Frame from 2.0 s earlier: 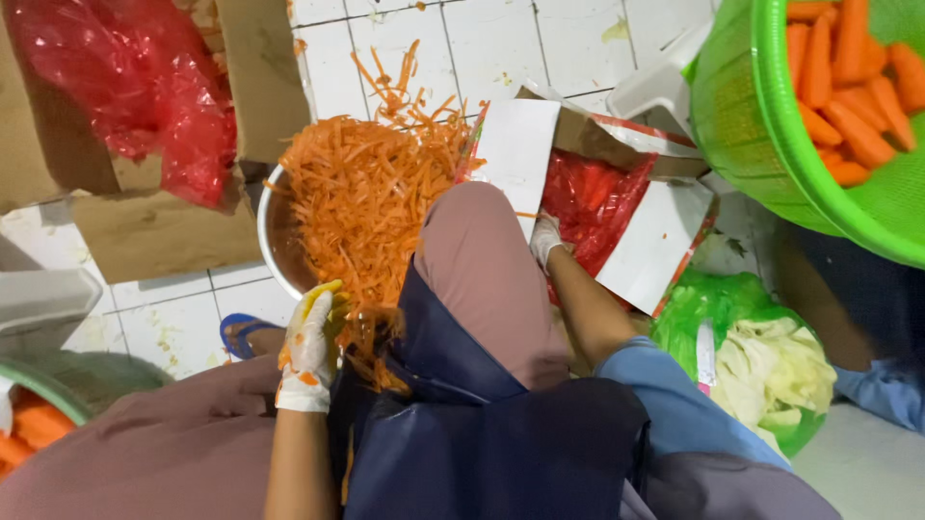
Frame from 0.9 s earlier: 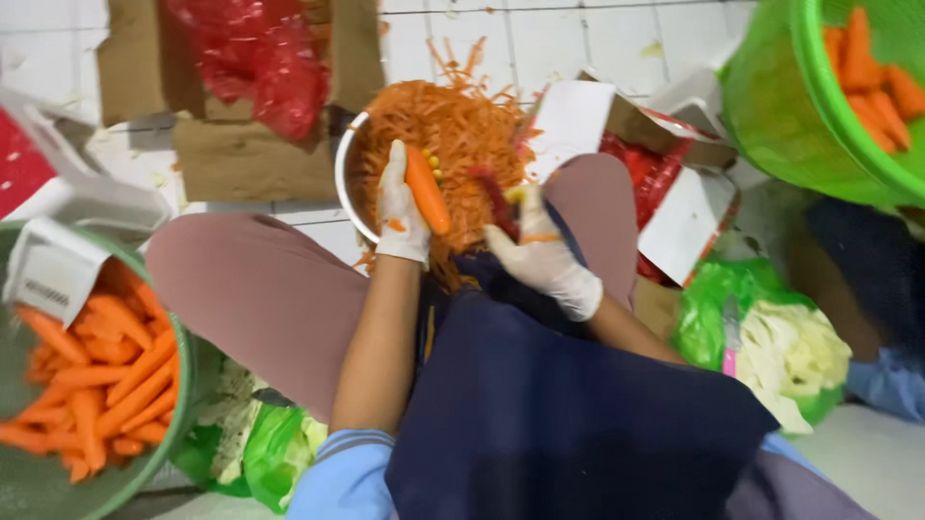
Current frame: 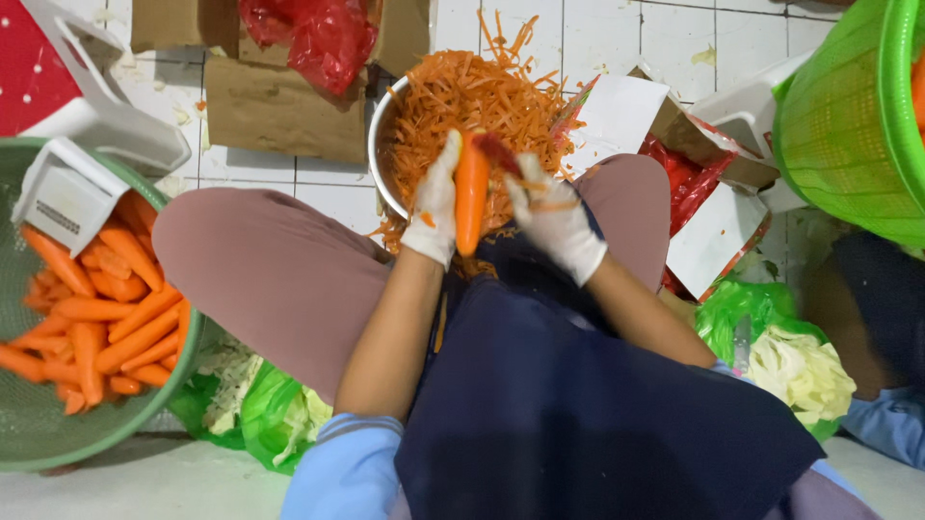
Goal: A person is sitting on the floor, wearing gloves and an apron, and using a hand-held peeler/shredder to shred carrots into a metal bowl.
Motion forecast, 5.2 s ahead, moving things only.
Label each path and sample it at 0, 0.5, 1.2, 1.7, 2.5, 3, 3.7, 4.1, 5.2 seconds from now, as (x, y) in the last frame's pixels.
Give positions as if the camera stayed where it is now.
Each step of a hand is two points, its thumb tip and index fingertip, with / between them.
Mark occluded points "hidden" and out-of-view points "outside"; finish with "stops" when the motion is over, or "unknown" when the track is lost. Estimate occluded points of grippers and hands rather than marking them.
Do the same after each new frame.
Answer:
orange carrot: (471, 194) (458, 182) (470, 191) (462, 186) (453, 176) (454, 175) (464, 178) stops
red hand-held peeler: (502, 157) (482, 201) (514, 127) (504, 133) (480, 188) (505, 153) (490, 178) (512, 133) (482, 168)
left hand: (462, 145)/(483, 162) (452, 140)/(471, 153) (465, 147)/(485, 146) (458, 151)/(480, 158) (442, 137)/(462, 147) (442, 140)/(471, 145) (454, 137)/(467, 124) (456, 149)/(479, 156) (453, 135)/(466, 125)
right hand: (510, 189)/(514, 172) (491, 232)/(490, 215) (516, 162)/(522, 153) (498, 171)/(520, 167) (507, 209)/(506, 197) (507, 190)/(516, 184) (508, 220)/(508, 213) (525, 179)/(524, 158) (522, 185)/(535, 184)

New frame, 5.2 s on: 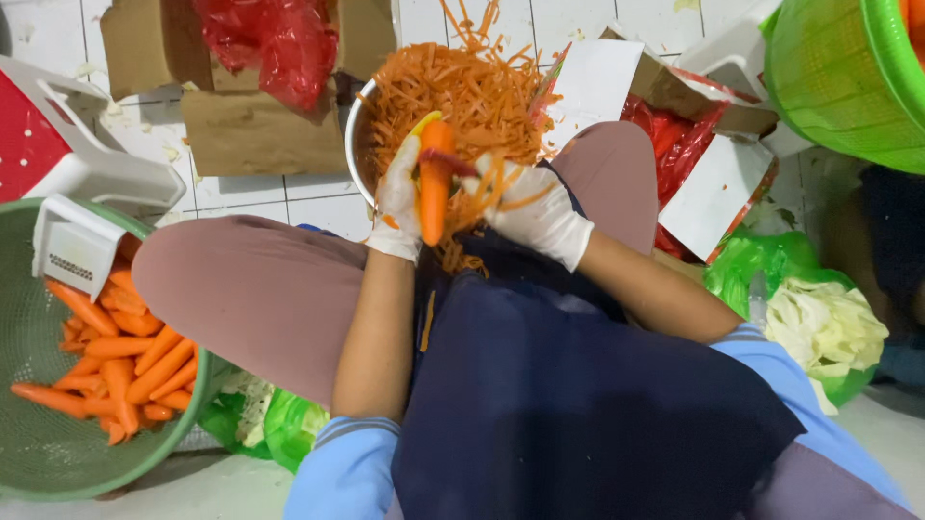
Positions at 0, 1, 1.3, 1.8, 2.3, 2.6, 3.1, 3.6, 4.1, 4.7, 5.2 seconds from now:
orange carrot: (435, 182) (432, 182) (438, 191) (444, 188) (437, 178) (451, 200) (430, 179) (445, 172) (445, 174) (446, 166) (452, 171)
red hand-held peeler: (454, 165) (466, 143) (464, 138) (461, 162) (445, 225) (528, 86) (505, 127) (468, 164) (483, 145) (496, 142) (499, 136)
left hand: (416, 137)/(430, 124) (420, 148)/(456, 165) (433, 153)/(455, 164) (444, 157)/(462, 150) (422, 159)/(445, 155) (444, 155)/(476, 159) (454, 190)/(438, 159) (463, 187)/(453, 172) (469, 174)/(454, 158) (465, 180)/(442, 162) (463, 182)/(456, 168)
right hand: (496, 176)/(510, 172) (486, 183)/(494, 186) (489, 183)/(499, 181) (470, 197)/(479, 196) (470, 250)/(478, 247) (526, 129)/(542, 105) (513, 166)/(527, 144) (477, 201)/(490, 183) (488, 182)/(505, 177) (502, 182)/(519, 160) (506, 174)/(522, 155)

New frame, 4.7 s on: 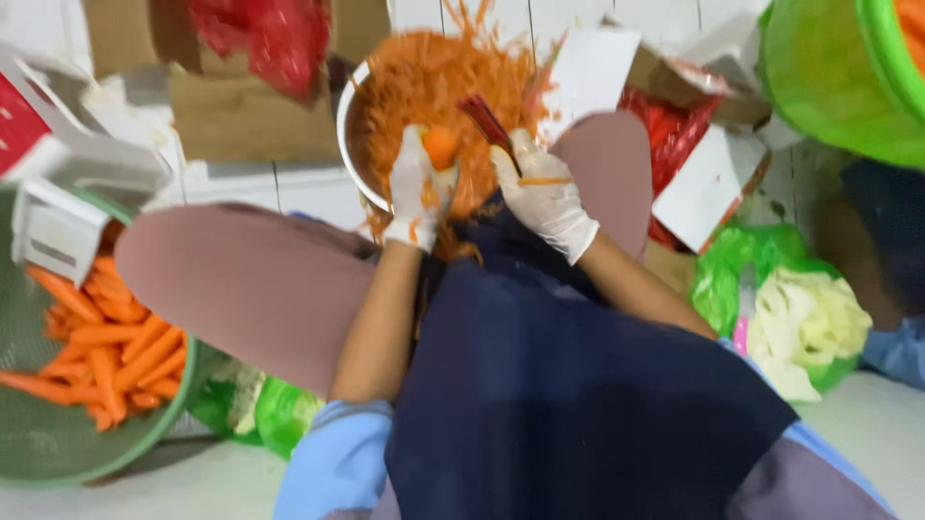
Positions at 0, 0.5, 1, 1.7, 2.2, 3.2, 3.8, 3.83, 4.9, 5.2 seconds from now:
orange carrot: (438, 149) (444, 153) (449, 153) (434, 140) (483, 156) (461, 146) (449, 140) (448, 139) (455, 155) (458, 155)
red hand-held peeler: (488, 124) (492, 117) (471, 129) (513, 139) (567, 99) (476, 178) (461, 195) (461, 195) (500, 104) (480, 137)
left hand: (457, 163)/(434, 144) (455, 165)/(448, 150) (437, 143)/(428, 124) (387, 144)/(408, 117) (442, 167)/(477, 157) (443, 156)/(463, 148) (432, 142)/(462, 143) (432, 143)/(462, 144) (447, 159)/(463, 154) (443, 153)/(470, 159)
right hand: (495, 165)/(511, 143) (499, 157)/(515, 138) (479, 167)/(496, 148) (483, 158)/(493, 144) (530, 134)/(543, 110) (492, 206)/(499, 192) (486, 219)/(502, 218) (486, 219)/(501, 218) (505, 146)/(513, 129) (497, 173)/(508, 154)

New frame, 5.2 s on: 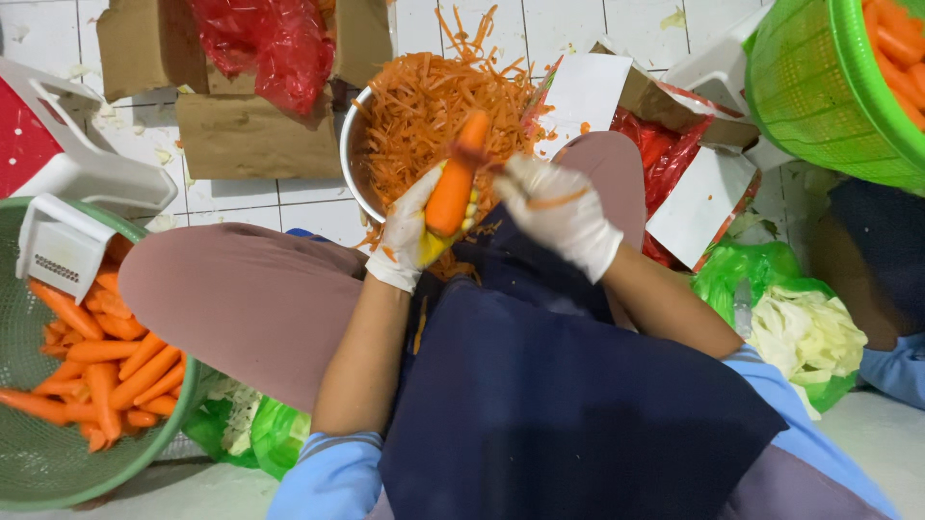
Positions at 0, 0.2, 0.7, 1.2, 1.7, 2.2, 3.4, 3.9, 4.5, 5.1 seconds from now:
orange carrot: (457, 175) (471, 177) (455, 176) (447, 162) (460, 175) (557, 156) hidden hidden hidden hidden
orange carrot: hidden hidden hidden hidden hidden hidden hidden hidden (638, 161) (477, 157)
red hand-held peeler: (478, 157) (519, 95) (497, 139) (499, 129) (519, 107) (589, 159) hidden hidden (664, 158) (540, 184)
left hand: (443, 173)/(468, 178) (479, 201)/(469, 165) (457, 206)/(454, 180) (472, 206)/(448, 169) (478, 222)/(466, 186) (502, 174)/(536, 151) (433, 161)/(436, 152) (437, 163)/(438, 153) (485, 149)/(488, 136) (435, 127)/(442, 132)
right hand: (495, 192)/(506, 174) (527, 143)/(542, 123) (500, 177)/(517, 154) (510, 175)/(519, 162) (511, 143)/(528, 124) (542, 181)/(564, 136) (586, 166)/(585, 173) (585, 186)/(608, 194) (659, 158)/(662, 158) (501, 202)/(519, 162)

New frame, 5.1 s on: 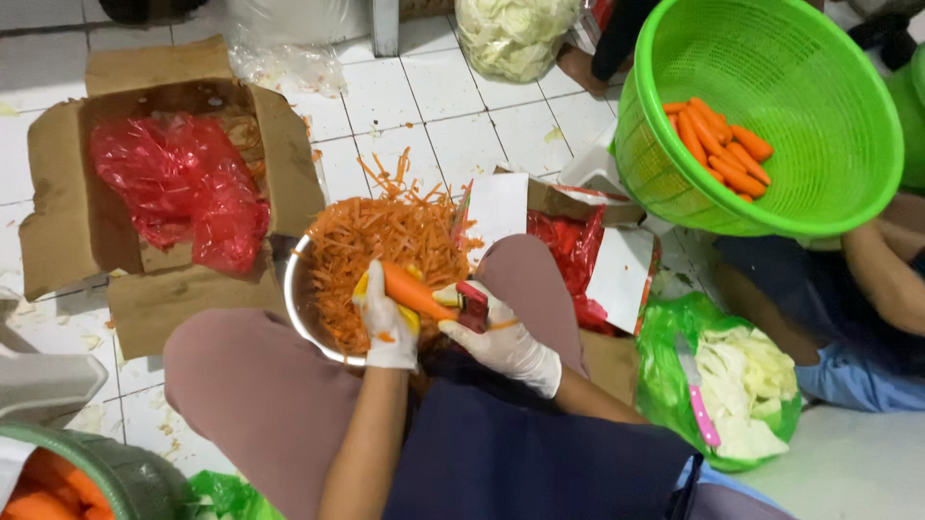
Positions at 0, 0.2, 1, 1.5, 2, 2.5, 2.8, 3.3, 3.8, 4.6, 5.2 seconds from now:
orange carrot: (413, 292) (404, 294) (349, 315) (356, 307) (384, 329) (366, 317) (381, 329) (379, 330) (368, 320) (381, 330) (379, 328)
red hand-held peeler: (473, 308) (464, 316) (425, 311) (394, 353) (403, 279) (388, 349) (407, 260) (395, 277) (381, 337) (402, 257) (399, 263)
left hand: (370, 270)/(378, 271) (366, 265)/(380, 272) (320, 292)/(354, 291) (331, 290)/(347, 292) (370, 297)/(388, 300) (340, 295)/(363, 291) (362, 302)/(377, 282) (367, 296)/(392, 291) (349, 295)/(375, 297) (366, 303)/(387, 291) (369, 303)/(379, 291)
right hand: (442, 331)/(450, 293) (430, 352)/(436, 309) (429, 344)/(424, 310) (408, 374)/(408, 354) (418, 306)/(421, 280) (396, 374)/(404, 365) (412, 287)/(424, 276) (419, 299)/(414, 288) (400, 359)/(402, 344) (418, 281)/(422, 264) (412, 291)/(418, 267)

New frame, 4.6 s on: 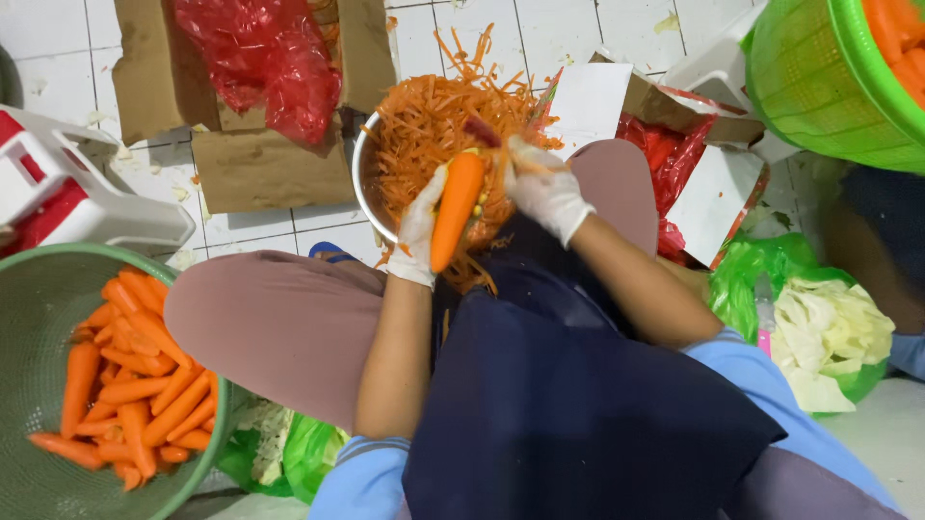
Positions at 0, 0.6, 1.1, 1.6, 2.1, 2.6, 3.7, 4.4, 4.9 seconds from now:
orange carrot: (455, 209) (452, 208) (449, 202) (440, 201) (439, 194) (431, 196) (435, 201) (444, 195) (450, 212)
red hand-held peeler: (486, 134) (482, 141) (467, 182) (454, 225) (449, 231) (461, 183) (460, 184) (446, 244) (465, 160)
left hand: (444, 177)/(465, 170) (447, 180)/(456, 170) (437, 180)/(455, 174) (429, 172)/(460, 186) (414, 169)/(451, 172) (417, 175)/(432, 163) (423, 177)/(445, 184) (433, 182)/(460, 185) (442, 184)/(459, 181)
right hand: (499, 164)/(506, 146) (491, 174)/(500, 150) (483, 216)/(499, 210) (478, 254)/(483, 239) (467, 257)/(482, 252) (465, 214)/(472, 207) (472, 218)/(477, 207) (468, 267)/(489, 268) (486, 193)/(501, 193)

